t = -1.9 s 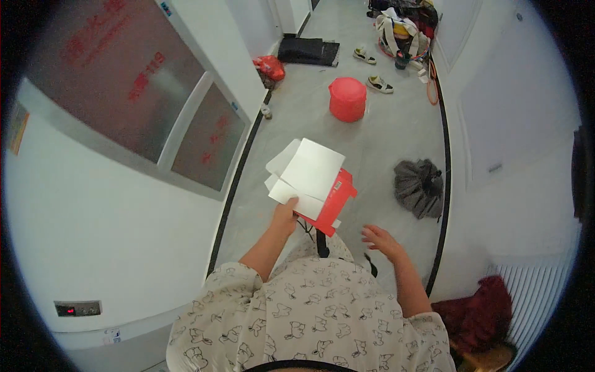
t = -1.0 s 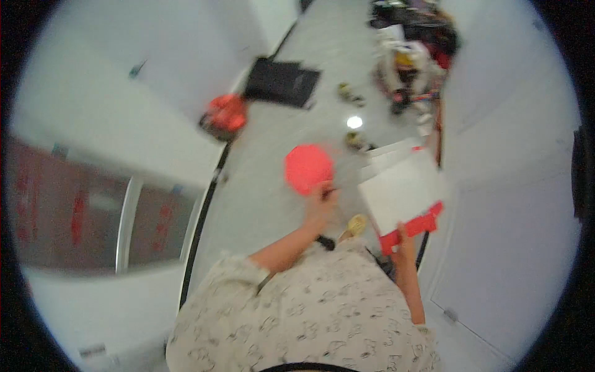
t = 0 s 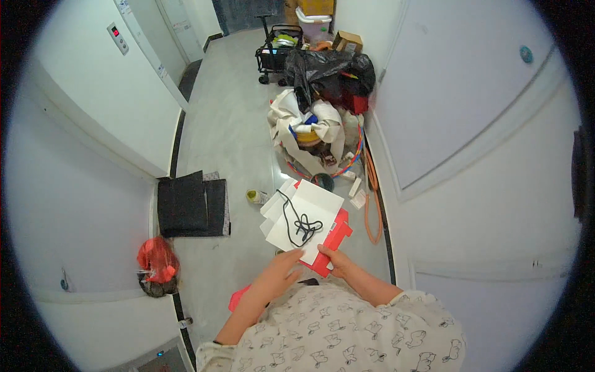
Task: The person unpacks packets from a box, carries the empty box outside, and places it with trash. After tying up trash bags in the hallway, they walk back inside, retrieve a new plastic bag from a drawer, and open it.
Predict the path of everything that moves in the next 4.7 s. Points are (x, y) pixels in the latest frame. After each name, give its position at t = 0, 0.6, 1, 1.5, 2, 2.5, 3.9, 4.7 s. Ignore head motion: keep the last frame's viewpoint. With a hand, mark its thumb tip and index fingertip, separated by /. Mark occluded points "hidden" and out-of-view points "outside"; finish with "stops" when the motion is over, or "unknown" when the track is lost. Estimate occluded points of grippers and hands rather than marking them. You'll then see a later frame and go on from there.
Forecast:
flattened red and white cardboard box: (309, 223) (326, 136) (323, 144) (323, 136) (355, 38) (334, 57) hidden hidden
black cord: (303, 225) (322, 123) (319, 131) (320, 122) (342, 23) hidden hidden hidden
left hand: (300, 274)/(301, 254) (248, 249)/(244, 244) (249, 244)/(244, 242) (244, 249)/(242, 246) (236, 252)/(233, 253) (246, 292)/(244, 294) (186, 307)/(189, 308) (170, 294)/(163, 296)
right hand: (320, 247)/(319, 242) (333, 142)/(333, 143) (332, 149)/(333, 150) (331, 137)/(332, 137) (367, 34)/(361, 41) (312, 233)/(311, 235) (167, 266)/(169, 265) (154, 279)/(152, 276)

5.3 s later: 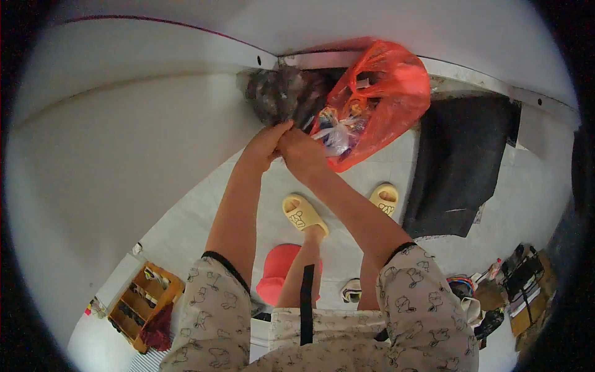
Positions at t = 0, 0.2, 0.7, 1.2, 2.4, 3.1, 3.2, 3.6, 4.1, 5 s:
red plastic trash bag: (377, 100) (377, 100) (376, 119) (370, 118) (381, 109) (370, 103) (367, 106) (368, 143) (369, 162) (373, 188)
filled dark gray trash bag: (284, 96) (274, 102) (249, 190) (205, 250) (381, 148) (387, 150) (392, 150) (407, 179) (375, 176) (380, 198)
left hand: (287, 120)/(291, 127) (276, 128)/(268, 131) (217, 237)/(205, 218) (126, 328)/(120, 299) (411, 192)/(406, 189) (352, 105)/(344, 96) (362, 111)/(351, 101) (372, 209)/(365, 202) (366, 224)/(364, 207) (380, 250)/(370, 231)
right hand: (286, 148)/(282, 143) (291, 162)/(281, 154) (405, 102)/(405, 96) (397, 140)/(398, 132) (409, 179)/(424, 149) (426, 167)/(428, 146) (427, 163)/(430, 147) (440, 187)/(432, 177) (387, 192)/(396, 180) (366, 239)/(373, 233)

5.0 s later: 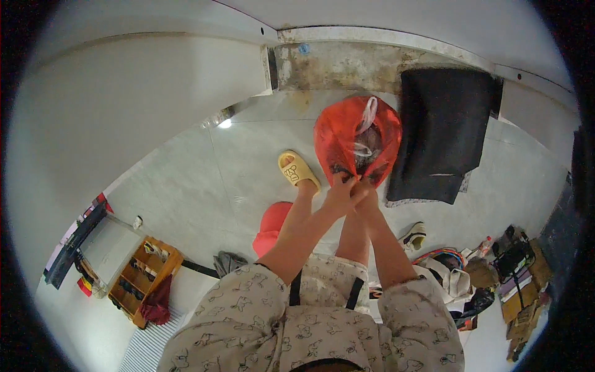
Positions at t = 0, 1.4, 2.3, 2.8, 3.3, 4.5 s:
red plastic trash bag: (358, 139) (333, 72) (319, 72) (337, 71) (342, 75) (238, 154)
filled dark gray trash bag: (364, 149) (314, 85) (303, 90) (324, 76) (320, 72) (230, 137)
left hand: (364, 192)/(355, 176) (300, 68)/(290, 69) (292, 93)/(279, 84) (307, 87)/(304, 91) (304, 33)/(288, 39) (232, 292)/(236, 285)
right hand: (353, 187)/(359, 182) (313, 187)/(317, 174) (346, 204)/(347, 197) (307, 111)/(316, 108) (267, 100)/(273, 98) (247, 203)/(255, 194)

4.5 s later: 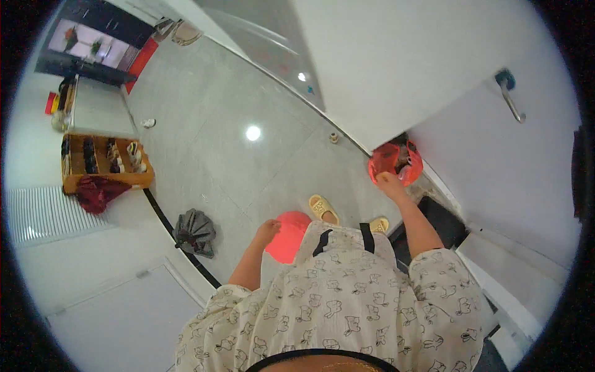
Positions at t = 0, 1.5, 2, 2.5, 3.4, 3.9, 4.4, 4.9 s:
dark blue door: (84, 71) (84, 71) (84, 71) (84, 71) (80, 67) (81, 79) (76, 95) (85, 81)
left hand: (277, 226)/(280, 225) (164, 141)/(167, 145) (144, 93)/(146, 95) (131, 90)/(133, 94) (88, 57)/(86, 57) (90, 60)/(89, 64) (97, 69)/(98, 72) (103, 76)/(105, 77)
right hand: (379, 179)/(379, 180) (229, 64)/(234, 64) (194, 44)/(198, 44) (157, 44)/(159, 45) (121, 33)/(123, 34) (123, 53)/(125, 52) (108, 61)/(109, 62) (116, 44)/(117, 43)

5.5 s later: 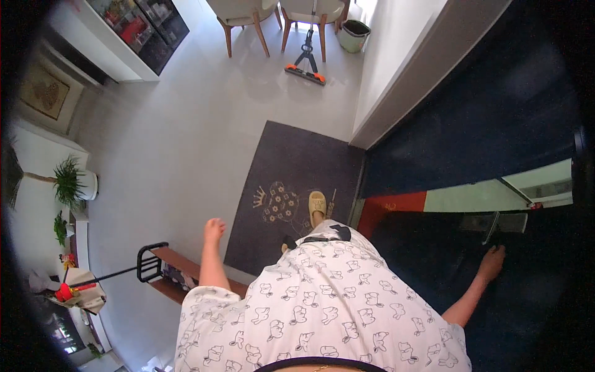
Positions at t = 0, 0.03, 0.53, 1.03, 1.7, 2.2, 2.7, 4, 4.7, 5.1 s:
dark blue door: (483, 270) (481, 271) (468, 260) (452, 255) hidden hidden hidden hidden hidden hidden
left hand: (218, 219)/(219, 219) (225, 215)/(226, 214) (226, 223)/(226, 228) (204, 159)/(205, 161) (143, 108)/(146, 110) (151, 103)/(152, 107) (147, 19)/(149, 20) outside outside outside
right hand: (496, 244)/(500, 246) (492, 239)/(496, 242) (482, 223)/(486, 225) (461, 228)/(467, 236) (279, 66)/(281, 66) (187, 36)/(189, 37) (209, 17)/(211, 19) outside outside outside

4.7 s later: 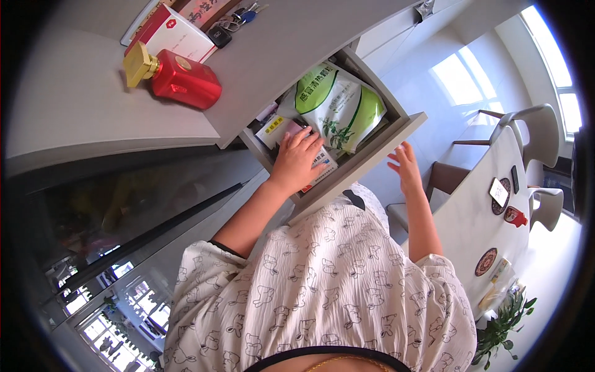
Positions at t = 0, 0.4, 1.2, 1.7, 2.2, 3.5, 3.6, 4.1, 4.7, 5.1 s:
white sideboard drawer: (358, 167) (345, 111) (331, 67) (331, 67) (331, 67) (331, 67) (331, 67) (331, 67) hidden hidden
white sideboard drawer: (390, 33) (390, 33) (403, 48) (450, 78) (450, 78) (450, 78) (450, 74) (452, 44) hidden hidden
empty black plastic bag: hidden hidden hidden (408, 30) (413, 29) (345, 43) (336, 64) (321, 232) (241, 330) (223, 336)
crumpled black plastic bag: (424, 10) (424, 10) (426, 34) (455, 70) (457, 71) (433, 42) (433, 42) hidden hidden hidden
left hand: (320, 164)/(320, 140) (325, 157)/(326, 134) (355, 94)/(345, 83) (414, 66)/(411, 52) (413, 18)/(405, 19) unknown
right hand: (399, 147)/(393, 142) (376, 107)/(370, 99) (406, 55)/(386, 58) (491, 83)/(490, 81) (464, 62)/(465, 61) (460, 75)/(457, 73) (459, 90)/(456, 90) (376, 152)/(329, 119) (212, 268)/(212, 264) (178, 292)/(181, 289)

